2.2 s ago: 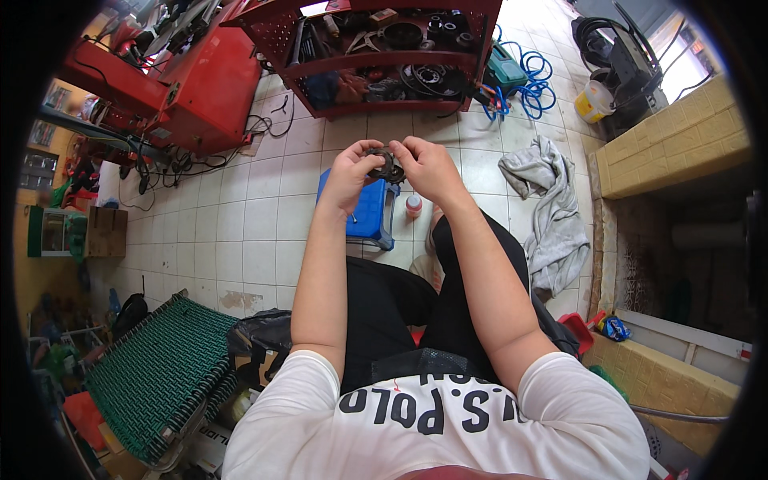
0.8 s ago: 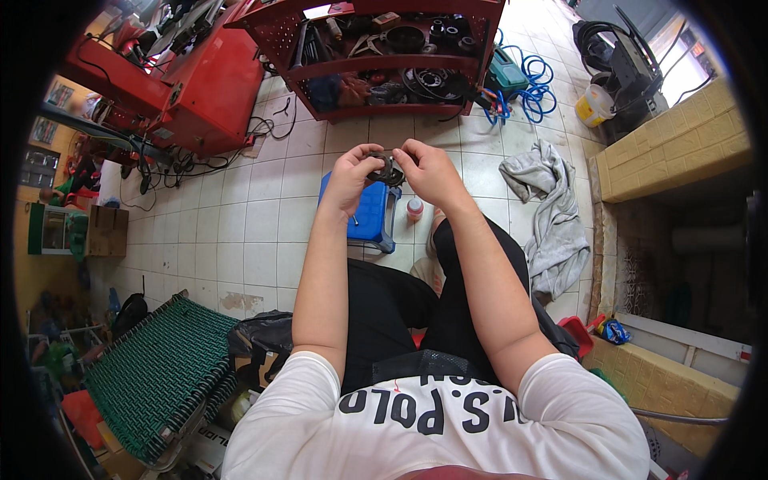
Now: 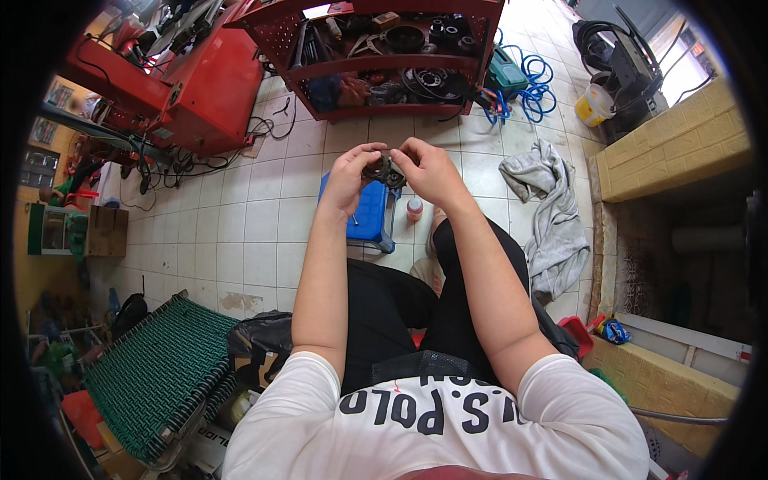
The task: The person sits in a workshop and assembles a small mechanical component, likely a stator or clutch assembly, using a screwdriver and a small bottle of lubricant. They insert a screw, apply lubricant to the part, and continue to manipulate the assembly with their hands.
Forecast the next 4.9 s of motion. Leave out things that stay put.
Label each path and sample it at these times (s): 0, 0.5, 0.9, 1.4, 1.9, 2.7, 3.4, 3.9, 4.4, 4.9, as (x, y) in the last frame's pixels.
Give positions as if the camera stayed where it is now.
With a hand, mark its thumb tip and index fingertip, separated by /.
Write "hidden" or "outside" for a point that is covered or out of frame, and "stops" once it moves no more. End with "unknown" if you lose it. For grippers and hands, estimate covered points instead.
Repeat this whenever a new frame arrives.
right hand: (396, 155)/(402, 160) (393, 155)/(400, 161) (392, 159)/(399, 163) (393, 159)/(398, 161) (394, 157)/(397, 165) (393, 158)/(399, 165) (393, 158)/(395, 162) (395, 154)/(398, 165) (397, 151)/(408, 178) (396, 155)/(403, 165)

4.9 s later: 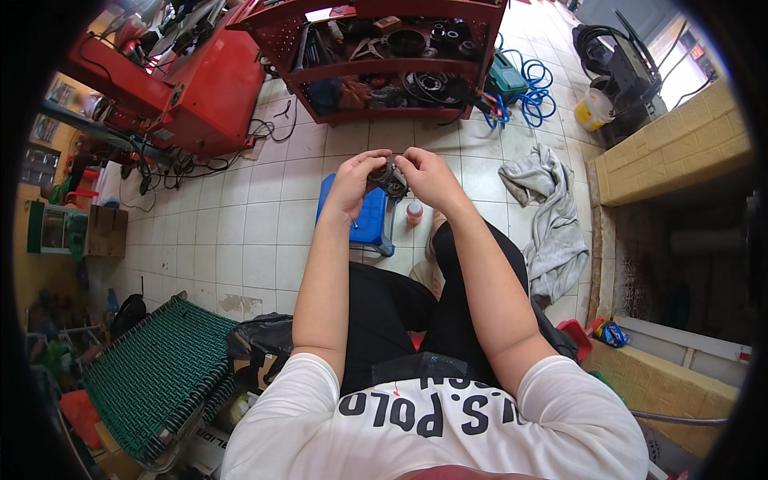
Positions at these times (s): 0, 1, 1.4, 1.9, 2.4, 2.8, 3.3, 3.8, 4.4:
small metal carburetor assembly: (389, 178) (385, 171) (400, 164) (405, 148) (406, 148) (412, 152) stops
left hand: (381, 160)/(390, 153) (370, 151)/(383, 147) (369, 147)/(386, 148) (344, 196)/(342, 201) (346, 219)/(342, 219) (351, 210)/(351, 210) (351, 209)/(351, 209) (353, 210)/(354, 210) (365, 208)/(358, 207)
right hand: (398, 159)/(403, 169) (377, 200)/(393, 153) (394, 185)/(399, 164) (393, 170)/(405, 157) (396, 170)/(408, 152) (396, 171)/(408, 155) (394, 174)/(407, 162) (393, 175)/(404, 158) (397, 175)/(408, 155)

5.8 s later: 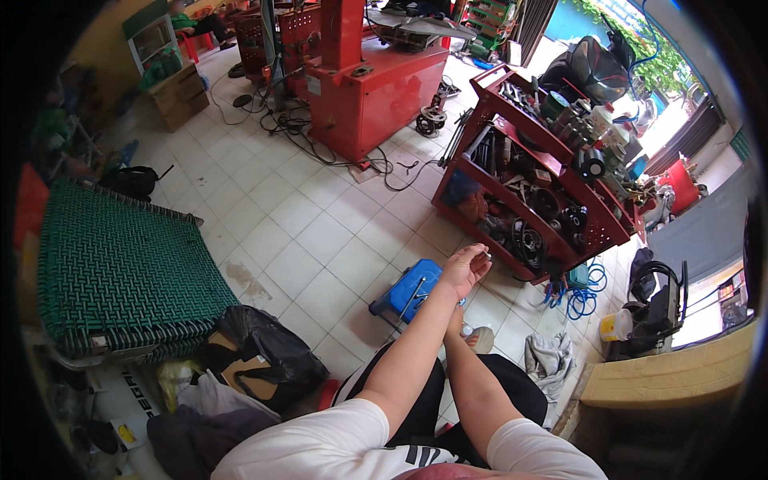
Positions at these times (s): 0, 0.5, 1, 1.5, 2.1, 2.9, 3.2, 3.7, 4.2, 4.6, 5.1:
small metal carburetor assembly: hidden (447, 312) hidden hidden hidden (445, 338) stops
small metal screw piece: (487, 256) (487, 261) (491, 300) (514, 355) (494, 434) (453, 456) (449, 438) stops
left hand: (480, 246)/(480, 247) (481, 253)/(482, 250) (485, 292)/(489, 292) (506, 347)/(514, 344) (488, 422)/(498, 416) (449, 459)/(454, 445) (448, 437)/(449, 426) stops
right hand: (434, 303)/(446, 301) (434, 314)/(455, 309) (508, 299)/(524, 281) (558, 308)/(565, 296) (494, 455)/(501, 443) (452, 466)/(456, 460) (450, 449)/(453, 441) (447, 456)/(451, 446) (448, 456)/(453, 447) (447, 454)/(451, 445) (446, 449)/(452, 440)

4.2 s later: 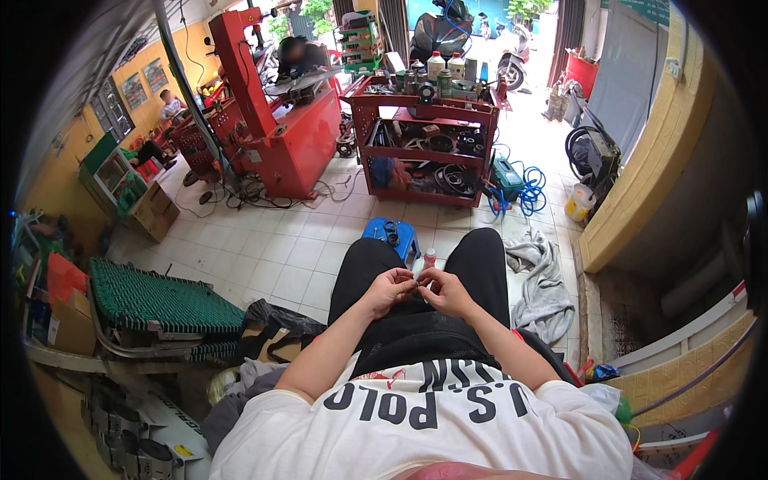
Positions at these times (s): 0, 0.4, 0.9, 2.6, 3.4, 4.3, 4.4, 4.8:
right hand: (419, 288)/(422, 283) (420, 289)/(421, 284) (419, 288)/(420, 281) (428, 279)/(432, 276) stops

